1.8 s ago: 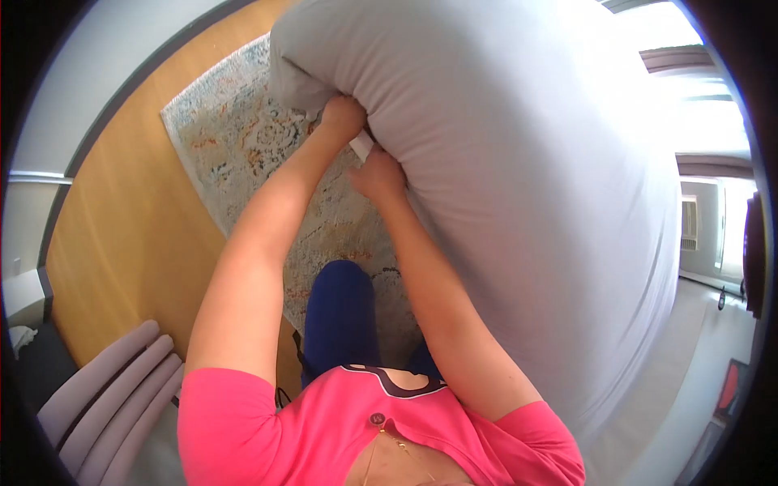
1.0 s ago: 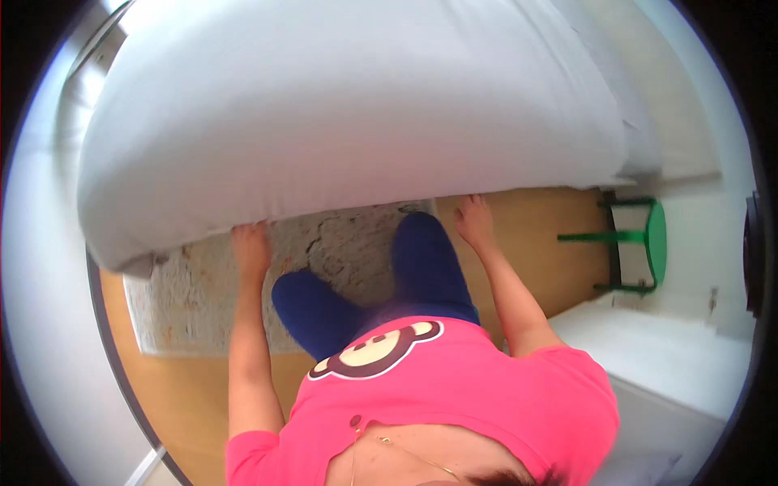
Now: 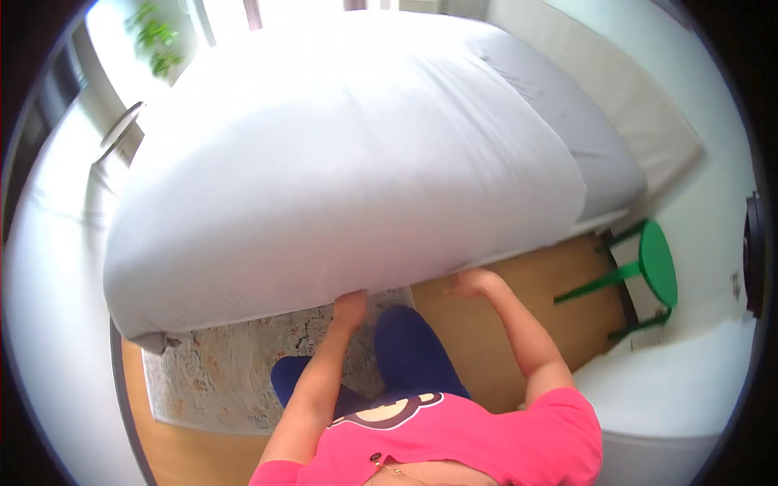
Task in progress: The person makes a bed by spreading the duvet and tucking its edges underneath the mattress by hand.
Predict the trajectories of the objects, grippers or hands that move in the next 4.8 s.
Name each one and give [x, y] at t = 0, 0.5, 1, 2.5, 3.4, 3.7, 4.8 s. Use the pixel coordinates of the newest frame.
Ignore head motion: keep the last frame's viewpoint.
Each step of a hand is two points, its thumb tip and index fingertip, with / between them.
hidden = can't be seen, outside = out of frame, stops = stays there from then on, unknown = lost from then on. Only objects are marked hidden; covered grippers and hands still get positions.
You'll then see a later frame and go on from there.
light gray duvet: [346, 164] [277, 127] [206, 193] [90, 208] stops
left hand: [361, 303]/[361, 298] [359, 279]/[355, 260] [367, 313]/[369, 309] outside unknown
right hand: [448, 290]/[454, 275] [369, 136]/[352, 128] [311, 183]/[301, 160] [96, 445]/[113, 450] [70, 332]/[78, 334] [85, 364]/[94, 368] [115, 334]/[137, 342]

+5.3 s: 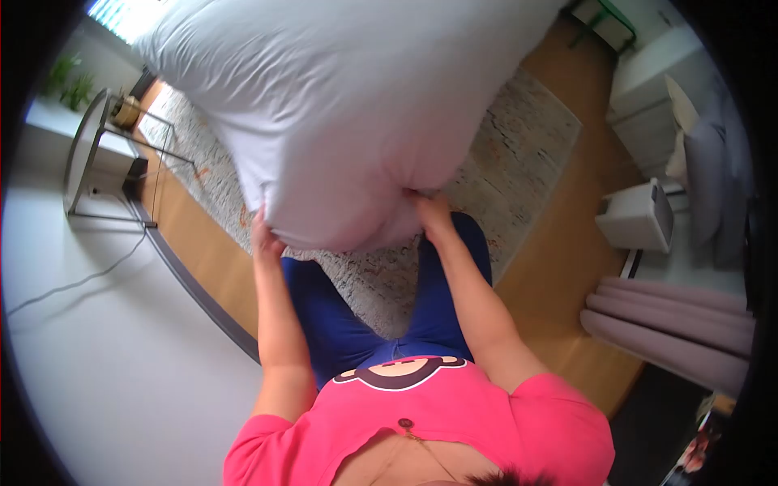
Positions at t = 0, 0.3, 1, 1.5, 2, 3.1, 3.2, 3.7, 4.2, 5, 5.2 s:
light gray duvet: [359, 91] [359, 85] [357, 79] [350, 76] [329, 61] [311, 76] [308, 75] [308, 78] [308, 83] [323, 74] [325, 79]
left hand: [268, 198]/[286, 192] [267, 210]/[280, 204] [305, 183]/[322, 178] [271, 187]/[292, 174] [277, 163]/[296, 155] [260, 174]/[270, 176] [257, 172]/[277, 175] [237, 153]/[256, 143] [276, 195]/[276, 189] [300, 141]/[316, 141] [298, 137]/[300, 135]
right hand: [403, 190]/[414, 176] [386, 191]/[379, 179] [379, 214]/[385, 198] [375, 212]/[375, 189] [363, 202]/[376, 179] [360, 179]/[354, 179] [362, 184]/[355, 183] [366, 199]/[364, 200] [362, 171]/[348, 165] [337, 206]/[343, 189] [342, 186]/[353, 167]

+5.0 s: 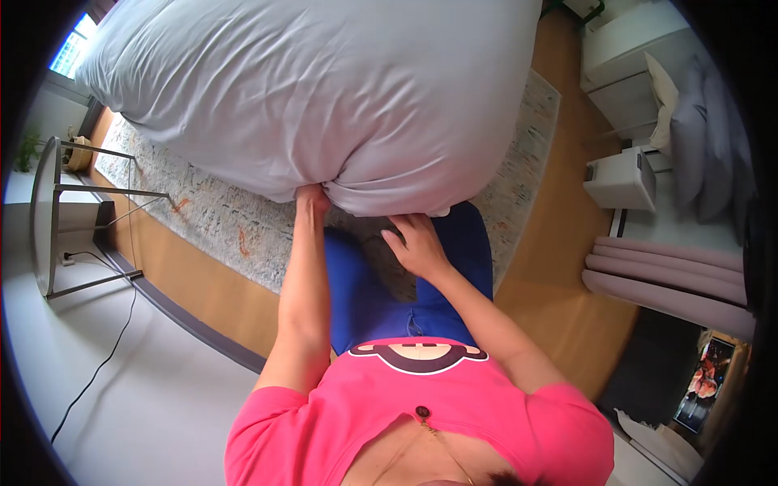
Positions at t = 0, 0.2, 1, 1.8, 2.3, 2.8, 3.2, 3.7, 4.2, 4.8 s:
light gray duvet: [346, 79] [341, 83] [342, 72] [342, 85] [342, 78] [339, 65] [328, 60] [337, 51] [337, 59] [330, 51]
left hand: [314, 158]/[327, 153] [311, 153]/[307, 148] [319, 173]/[337, 158] [344, 217]/[346, 205] [356, 172]/[358, 165] [350, 184]/[353, 174] [338, 194]/[342, 179] [238, 117]/[245, 110] [263, 143]/[257, 132] [265, 135]/[259, 128]
right hand: [388, 232]/[389, 212] [375, 203]/[383, 181] [394, 192]/[395, 176] [376, 188]/[381, 184] [372, 174]/[380, 164] [395, 199]/[404, 179] [338, 207]/[337, 182] [299, 164]/[317, 149] [303, 153]/[309, 150] [292, 156]/[291, 131]

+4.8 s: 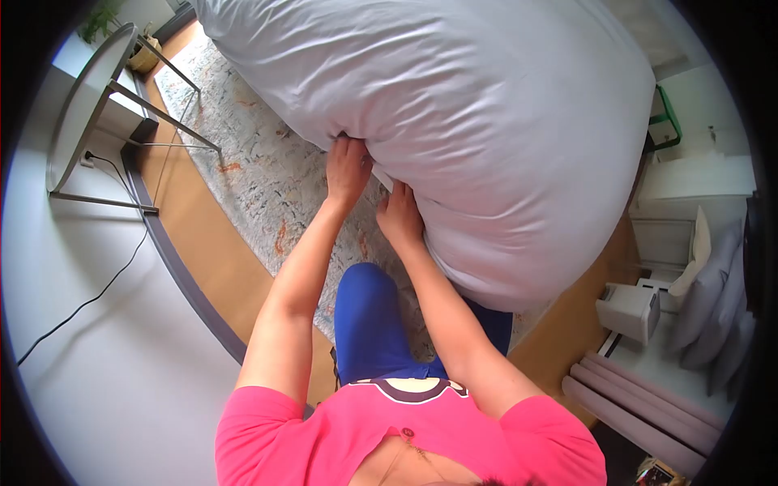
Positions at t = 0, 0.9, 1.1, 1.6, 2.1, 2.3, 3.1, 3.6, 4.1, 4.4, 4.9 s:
light gray duvet: [474, 115] [478, 137] [480, 143] [474, 134] [467, 149] [487, 146] [486, 126] [503, 143] [477, 138] [486, 150] [493, 134]
left hand: [371, 161]/[368, 151] [397, 243]/[410, 231] [419, 243]/[430, 230] [418, 255]/[432, 243] [437, 242]/[440, 237] [432, 241]/[436, 237] [397, 185]/[382, 154] [403, 268]/[426, 254] [429, 266]/[420, 273] [448, 306]/[464, 296] [461, 270]/[476, 254]
right hand: [389, 197]/[399, 171] [441, 261]/[447, 250] [453, 254]/[454, 246] [458, 251]/[465, 244] [456, 266]/[468, 257] [465, 285]/[475, 273] [491, 275]/[513, 265] [477, 311]/[498, 301] [481, 276]/[482, 269] [482, 277]/[484, 267] [474, 289]/[486, 278]

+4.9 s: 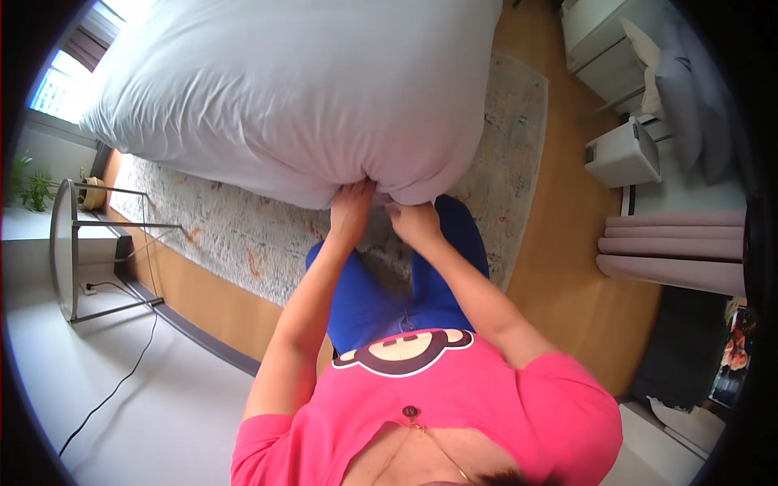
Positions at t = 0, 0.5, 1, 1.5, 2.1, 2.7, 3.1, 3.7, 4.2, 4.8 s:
light gray duvet: [310, 79] [312, 95] [339, 120] [345, 109] [349, 76] [295, 86] [274, 84] [281, 90] [273, 85] [313, 74]
left hand: [367, 196]/[372, 176] [353, 230]/[360, 204] [360, 189]/[359, 176] [354, 194]/[355, 180] [354, 204]/[352, 192] [286, 207]/[299, 199] [220, 146]/[221, 144] [289, 183]/[286, 168] [289, 199]/[287, 184] [298, 168]/[299, 164]
right hand: [393, 207]/[399, 191] [379, 217]/[374, 193] [373, 208]/[370, 193] [363, 219]/[359, 191] [353, 207]/[349, 185] [344, 232]/[340, 204] [313, 216]/[307, 185] [304, 205]/[298, 172] [305, 196]/[296, 176] [312, 203]/[297, 177]

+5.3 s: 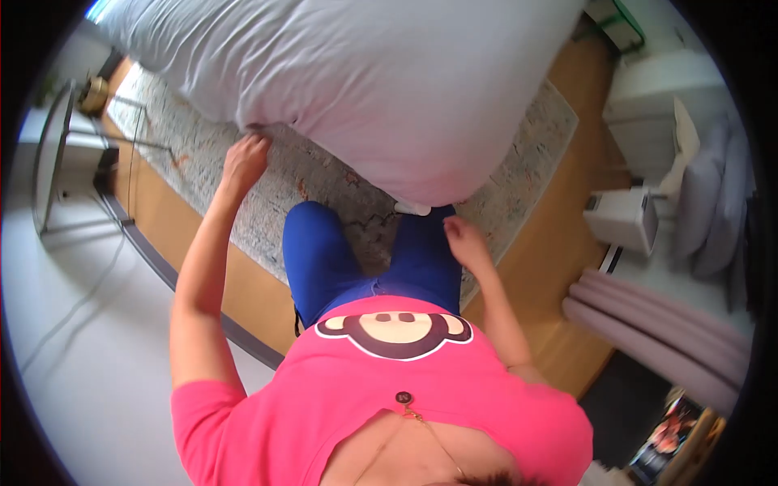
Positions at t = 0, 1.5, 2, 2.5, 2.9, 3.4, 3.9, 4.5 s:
left hand: [268, 151]/[275, 145] [349, 206]/[353, 181] [217, 362]/[222, 342] [105, 233]/[121, 219] [73, 192]/[84, 189] [52, 197]/[61, 214] [106, 194]/[109, 193] [79, 204]/[81, 203]
right hand: [441, 225]/[442, 218] [434, 188]/[440, 161] [262, 326]/[270, 309] [292, 160]/[301, 166] [125, 107]/[138, 111] [70, 106]/[85, 97] [86, 75]/[90, 67] unknown

